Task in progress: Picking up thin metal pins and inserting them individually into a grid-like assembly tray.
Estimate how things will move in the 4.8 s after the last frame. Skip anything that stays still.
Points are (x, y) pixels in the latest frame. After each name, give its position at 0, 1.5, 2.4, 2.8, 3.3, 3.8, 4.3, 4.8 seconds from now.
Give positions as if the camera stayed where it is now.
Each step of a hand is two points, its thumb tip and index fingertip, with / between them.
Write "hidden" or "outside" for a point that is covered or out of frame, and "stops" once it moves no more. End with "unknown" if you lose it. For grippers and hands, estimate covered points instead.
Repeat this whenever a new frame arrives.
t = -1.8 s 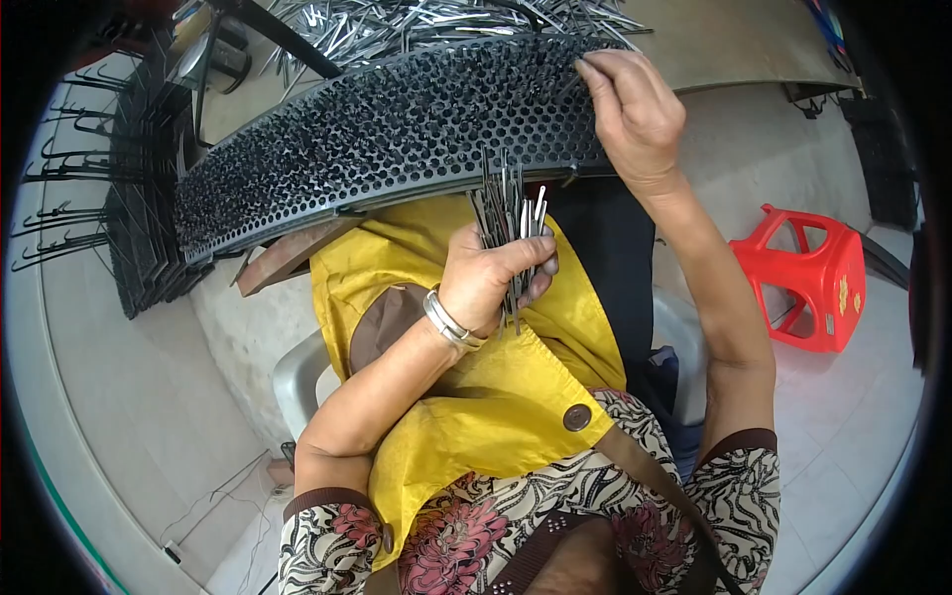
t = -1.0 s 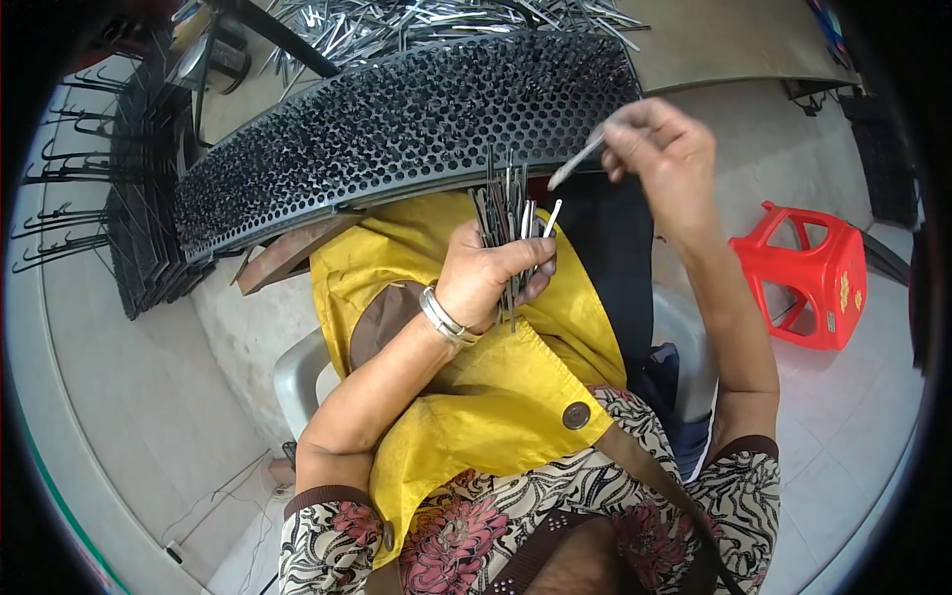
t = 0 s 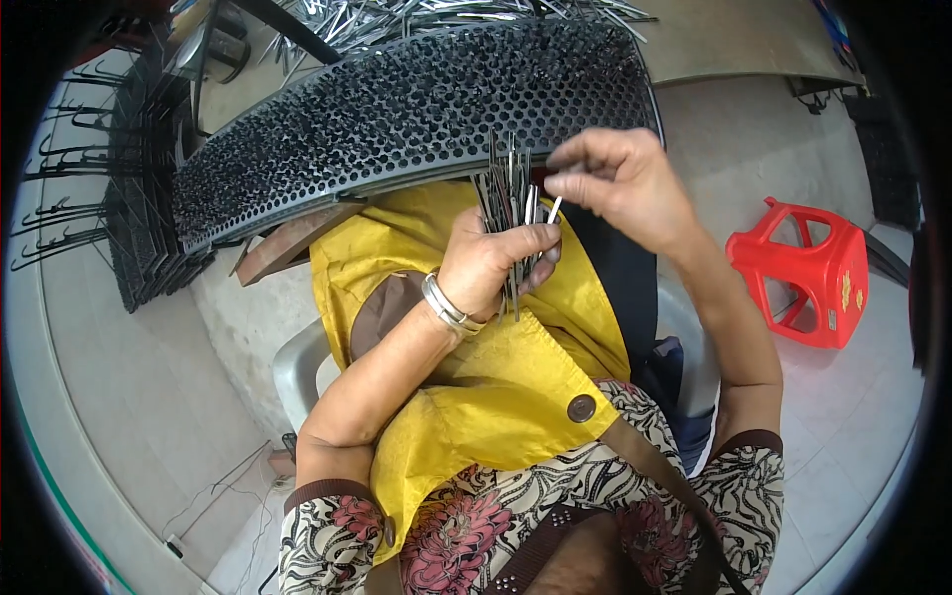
bundle of thin metal pins: (512, 213) (518, 223) (508, 219) (504, 220) (495, 218) (496, 222) (492, 224) (488, 227)
thin metal pin: hidden hidden hidden (526, 159) (515, 159) (498, 159) (529, 103) hidden
left hand: (556, 230)/(551, 231) (561, 252)/(560, 245) (550, 242)/(548, 236) (543, 242)/(541, 233) (535, 241)/(533, 232) (537, 246)/(535, 234) (531, 248)/(529, 237) (530, 249)/(528, 237)
right hand: (559, 173)/(560, 163) (578, 135)/(575, 131) (524, 142)/(521, 132) (562, 74)/(568, 76) (522, 94)/(521, 83) (518, 135)/(516, 121) (544, 88)/(546, 70) (518, 93)/(505, 81)

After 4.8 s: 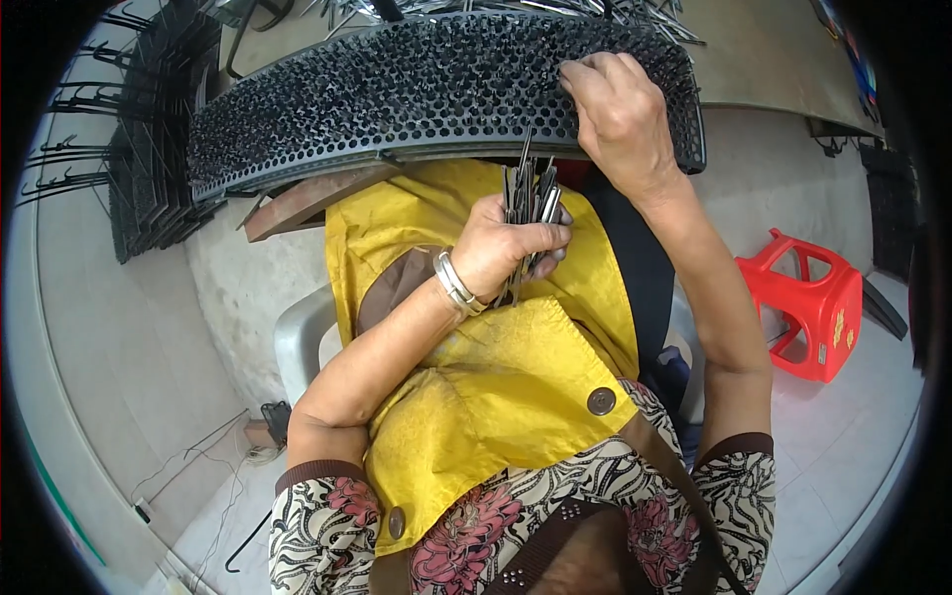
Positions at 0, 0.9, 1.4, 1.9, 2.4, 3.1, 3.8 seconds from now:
bundle of thin metal pins: (528, 210) (520, 208) (508, 205) (456, 196) (513, 253) (499, 278) (482, 272)
thin metal pin: hidden hidden hidden hidden (534, 240) (590, 113) hidden
left hand: (567, 237)/(565, 226) (562, 232)/(562, 217) (549, 219)/(547, 209) (508, 202)/(505, 192) (548, 269)/(542, 265) (529, 299)/(528, 293) (520, 295)/(513, 287)
right hand: (576, 86)/(568, 72) (609, 80)/(605, 84) (573, 84)/(576, 80) (566, 123)/(566, 104) (535, 217)/(533, 214) (614, 91)/(610, 84) (549, 107)/(545, 99)

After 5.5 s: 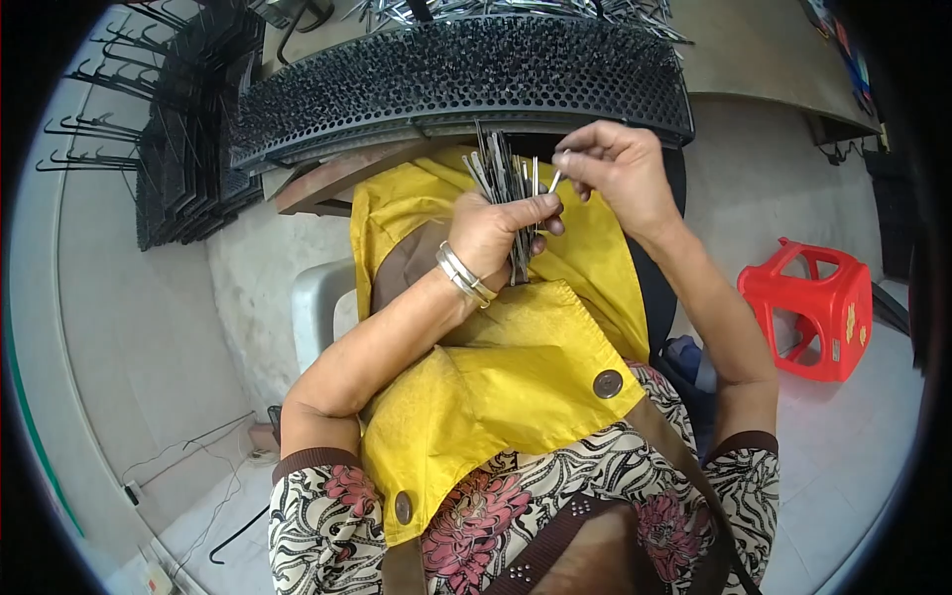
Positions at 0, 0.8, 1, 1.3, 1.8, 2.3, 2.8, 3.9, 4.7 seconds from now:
bundle of thin metal pins: (506, 190) (495, 189) (495, 191) (492, 188) (494, 196) (536, 214) (517, 227) (500, 209) (516, 184)
thin metal pin: (535, 176) (531, 175) (539, 178) (567, 126) hidden hidden hidden hidden hidden
left hand: (550, 199)/(546, 195) (534, 203)/(524, 191) (540, 202)/(532, 189) (528, 194)/(529, 187) (525, 202)/(525, 194) (562, 234)/(560, 226) (546, 242)/(546, 235) (533, 220)/(529, 208) (540, 192)/(535, 186)
right hand: (562, 154)/(559, 148) (565, 86)/(564, 75) (543, 158)/(544, 144) (579, 103)/(580, 94) (554, 86)/(548, 76) (539, 135)/(529, 129) (607, 86)/(605, 81) (548, 161)/(547, 147) (625, 49)/(631, 47)

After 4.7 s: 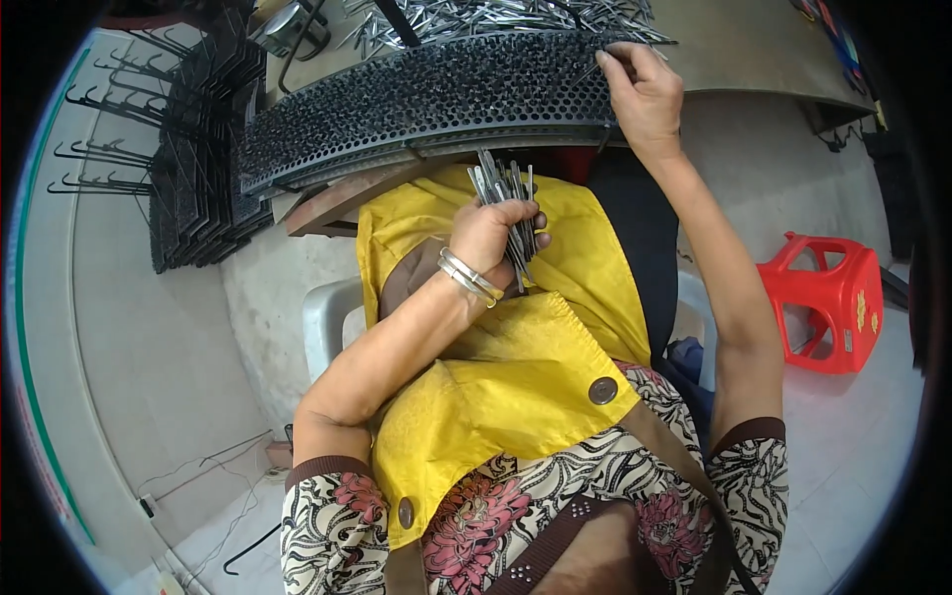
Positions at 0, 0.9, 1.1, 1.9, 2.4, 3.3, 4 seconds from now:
bundle of thin metal pins: (506, 198) (507, 207) (512, 219) (506, 216) (510, 217) (505, 220) (497, 215)
thin metal pin: (530, 181) (582, 128) (585, 78) hidden hidden hidden hidden
thin metal pin: hidden hidden hidden (537, 196) (556, 210) hidden hidden
thin metal pin: hidden hidden hidden hidden hidden (540, 214) (573, 113)
left hand: (529, 204)/(524, 199) (534, 215)/(531, 205) (536, 228)/(530, 218) (533, 221)/(534, 219) (546, 223)/(543, 217) (537, 228)/(531, 219) (528, 220)/(526, 215)
right hand: (598, 56)/(605, 53) (591, 103)/(593, 97) (592, 61)/(594, 57) (542, 192)/(539, 178) (565, 184)/(561, 177) (568, 75)/(567, 70) (581, 97)/(583, 83)

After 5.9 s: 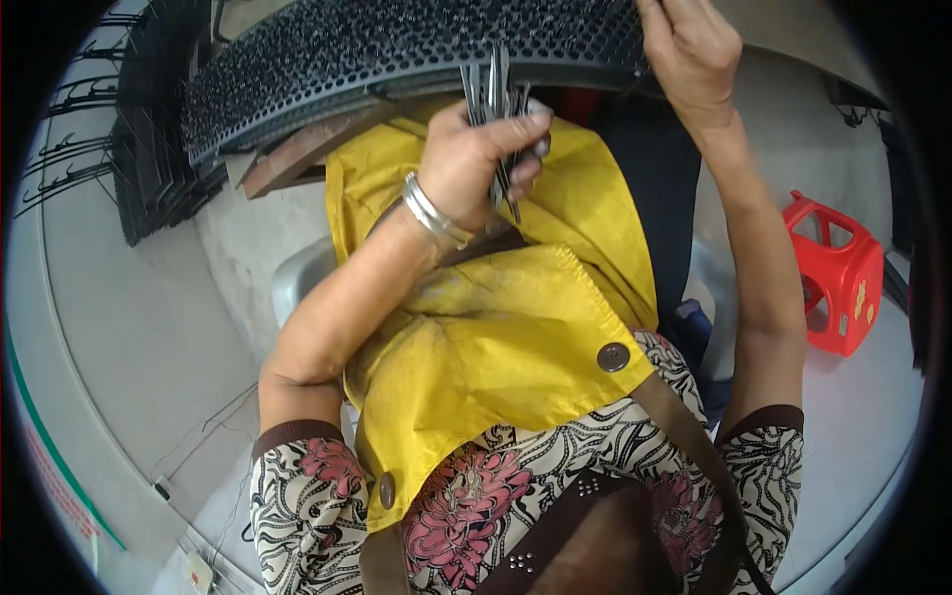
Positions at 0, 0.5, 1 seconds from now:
bundle of thin metal pins: (495, 113) (440, 176) (375, 195)
left hand: (546, 121)/(544, 121) (466, 217)/(456, 208) (408, 219)/(400, 213)
right hand: outside outside (620, 16)/(619, 12)

